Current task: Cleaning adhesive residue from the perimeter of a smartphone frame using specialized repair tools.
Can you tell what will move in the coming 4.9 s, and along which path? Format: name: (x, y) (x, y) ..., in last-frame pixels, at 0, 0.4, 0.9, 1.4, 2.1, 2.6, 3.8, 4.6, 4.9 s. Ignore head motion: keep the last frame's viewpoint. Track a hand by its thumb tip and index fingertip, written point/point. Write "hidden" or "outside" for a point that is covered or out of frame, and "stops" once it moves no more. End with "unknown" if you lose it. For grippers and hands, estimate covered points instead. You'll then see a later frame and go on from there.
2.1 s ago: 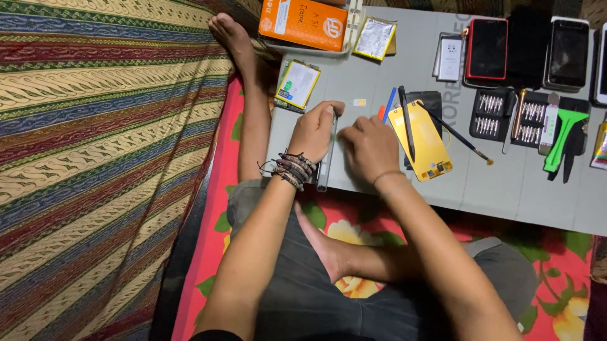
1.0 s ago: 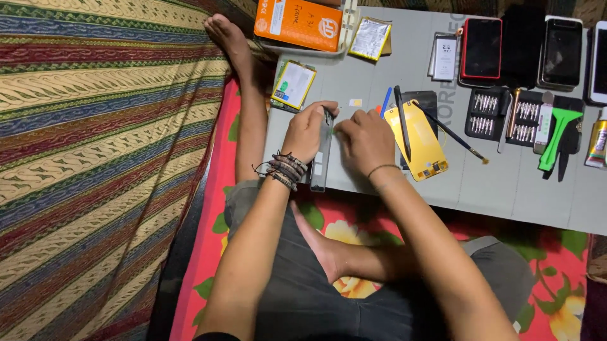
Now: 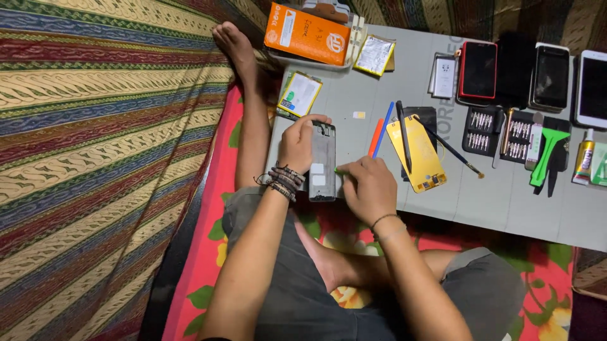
gray smartphone frame: (322, 162) (327, 171) (328, 181) (338, 201) (332, 211) (352, 227) (345, 229) (355, 243) (354, 224)
small green pry tool: (340, 172) (354, 190) (349, 211) (367, 227) (359, 231) (368, 233) (355, 245) (372, 220) (365, 202)
left hand: (305, 124)/(327, 120) (312, 128)/(322, 122) (317, 135)/(324, 127) (340, 218)/(339, 192) (329, 225)/(318, 198) (350, 247)/(356, 221) (347, 251)/(352, 222) (355, 257)/(360, 231) (358, 236)/(357, 227)
right hand: (350, 179)/(341, 173) (351, 191)/(352, 180) (339, 210)/(340, 211) (357, 225)/(354, 240) (359, 242)/(354, 224) (367, 242)/(369, 232) (354, 253)/(356, 244) (369, 231)/(372, 222) (367, 212)/(369, 206)

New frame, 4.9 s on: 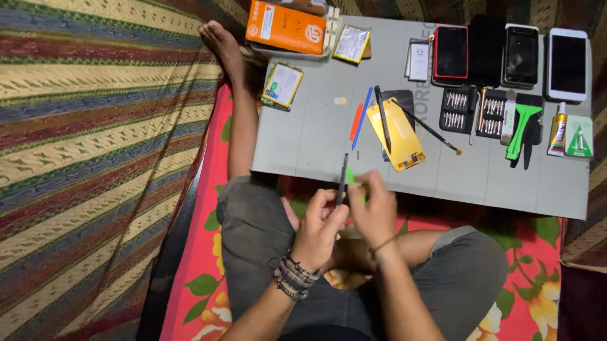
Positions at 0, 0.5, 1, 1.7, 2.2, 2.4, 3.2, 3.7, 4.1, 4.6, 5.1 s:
gray smartphone frame: (340, 197) (335, 200) (334, 203) (319, 203) (311, 204) (310, 207) (317, 213) (323, 194) stops
small green pry tool: (351, 178) (349, 176) (352, 177) (355, 196) (350, 209) (358, 190) (371, 197) (386, 202) stops
left hand: (343, 207)/(343, 200) (341, 207)/(341, 198) (337, 210)/(340, 199) (303, 209)/(320, 186) (278, 197)/(321, 207) (277, 198)/(317, 211) (287, 199)/(319, 223) (279, 204)/(303, 202) (313, 205)/(320, 212) (299, 203)/(317, 213) (302, 209)/(316, 208)
right hand: (353, 187)/(355, 182) (349, 183)/(349, 176) (352, 185)/(352, 178) (357, 201)/(352, 192) (349, 211)/(347, 205) (360, 195)/(359, 190) (350, 209)/(356, 193) (369, 194)/(367, 211) (380, 190)/(370, 207) (371, 201)/(364, 197) (375, 202)/(367, 192)

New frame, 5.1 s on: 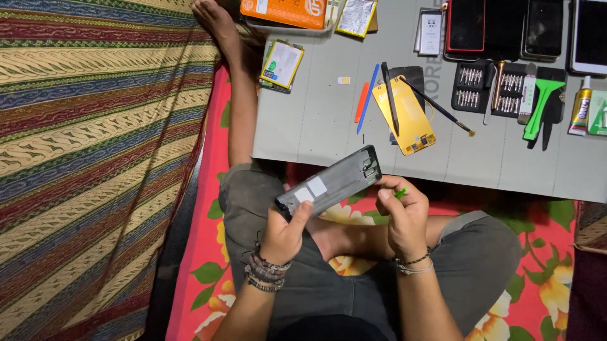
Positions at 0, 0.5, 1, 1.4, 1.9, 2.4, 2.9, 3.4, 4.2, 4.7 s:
gray smartphone frame: (329, 184) (348, 197) (344, 192) (345, 194) (363, 213) (336, 190) (356, 205) (332, 178) (318, 141) (317, 139)
small green pry tool: (400, 193) (401, 184) (406, 182) (401, 185) (397, 179) (404, 185) (402, 188) (391, 180) (367, 167) (361, 147)
left hand: (306, 201)/(321, 199) (331, 217)/(335, 208) (323, 208)/(332, 207) (326, 211)/(333, 211) (343, 259)/(350, 212) (315, 207)/(326, 210) (344, 224)/(344, 210) (311, 187)/(324, 193) (302, 154)/(312, 174) (298, 162)/(296, 165)
right hand: (383, 192)/(375, 181) (383, 189)/(382, 192) (387, 187)/(385, 186) (381, 190)/(380, 194) (378, 192)/(373, 194) (385, 193)/(381, 196) (383, 198)/(377, 197) (386, 186)/(377, 177) (367, 174)/(369, 158) (363, 153)/(362, 140)

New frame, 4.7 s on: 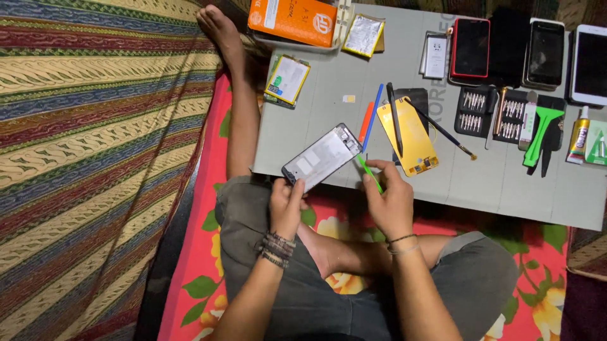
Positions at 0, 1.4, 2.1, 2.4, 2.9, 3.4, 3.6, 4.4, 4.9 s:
small green pry tool: (368, 171) (353, 164) (355, 162) (353, 163) (355, 161) (350, 166) stops
left hand: (302, 182)/(298, 183) (332, 169)/(313, 146) stops
right hand: (369, 178)/(368, 164) (364, 175)/(357, 170) (366, 175)/(362, 169) (359, 180)/(366, 176) (366, 174)/(365, 167) (361, 177)/(363, 175) (365, 178)/(368, 172) (365, 183)/(364, 175) (363, 184)/(360, 174)

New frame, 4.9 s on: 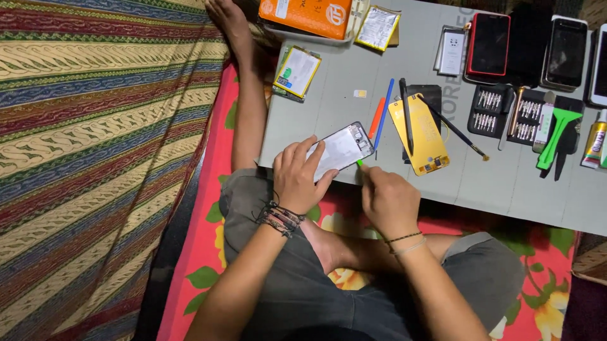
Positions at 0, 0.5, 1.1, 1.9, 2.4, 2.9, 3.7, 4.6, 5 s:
gray smartphone frame: (333, 154) (334, 154) (334, 155) (334, 154) (331, 156) (333, 154) (334, 150) (331, 142) (331, 142)
small green pry tool: (360, 164) (363, 164) (352, 170) (373, 156) (371, 160) (362, 163) (372, 149) (378, 132) (349, 131)
left hand: (337, 168)/(323, 143) (340, 169)/(325, 142) (339, 169)/(326, 144) (342, 169)/(331, 145) (339, 170)/(330, 144) (337, 170)/(328, 144) (335, 163)/(329, 142) (331, 150)/(327, 141) (331, 150)/(326, 141)
right hand: (370, 182)/(367, 173) (375, 180)/(372, 172) (361, 187)/(362, 183) (381, 173)/(380, 165) (375, 180)/(372, 167) (369, 181)/(364, 168) (376, 167)/(372, 154) (380, 143)/(375, 127) (361, 148)/(353, 137)

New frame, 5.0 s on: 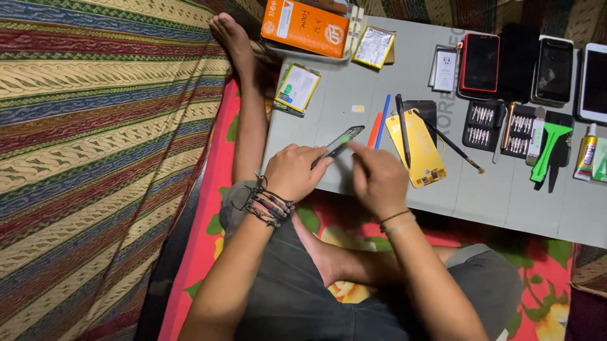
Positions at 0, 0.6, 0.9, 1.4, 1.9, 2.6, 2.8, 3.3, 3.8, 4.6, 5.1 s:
small green pry tool: (346, 140) (350, 141) (362, 136) (370, 134) (386, 134) (371, 132) (371, 132) (360, 142) (368, 138) (358, 147) (377, 136)
right hand: (358, 157)/(350, 145) (366, 157)/(354, 146) (376, 153)/(366, 141) (383, 149)/(372, 137) (401, 152)/(391, 139) (385, 146)/(375, 135) (390, 146)/(378, 134) (376, 155)/(368, 145) (383, 156)/(375, 141) (371, 165)/(362, 152) (389, 149)/(381, 140)

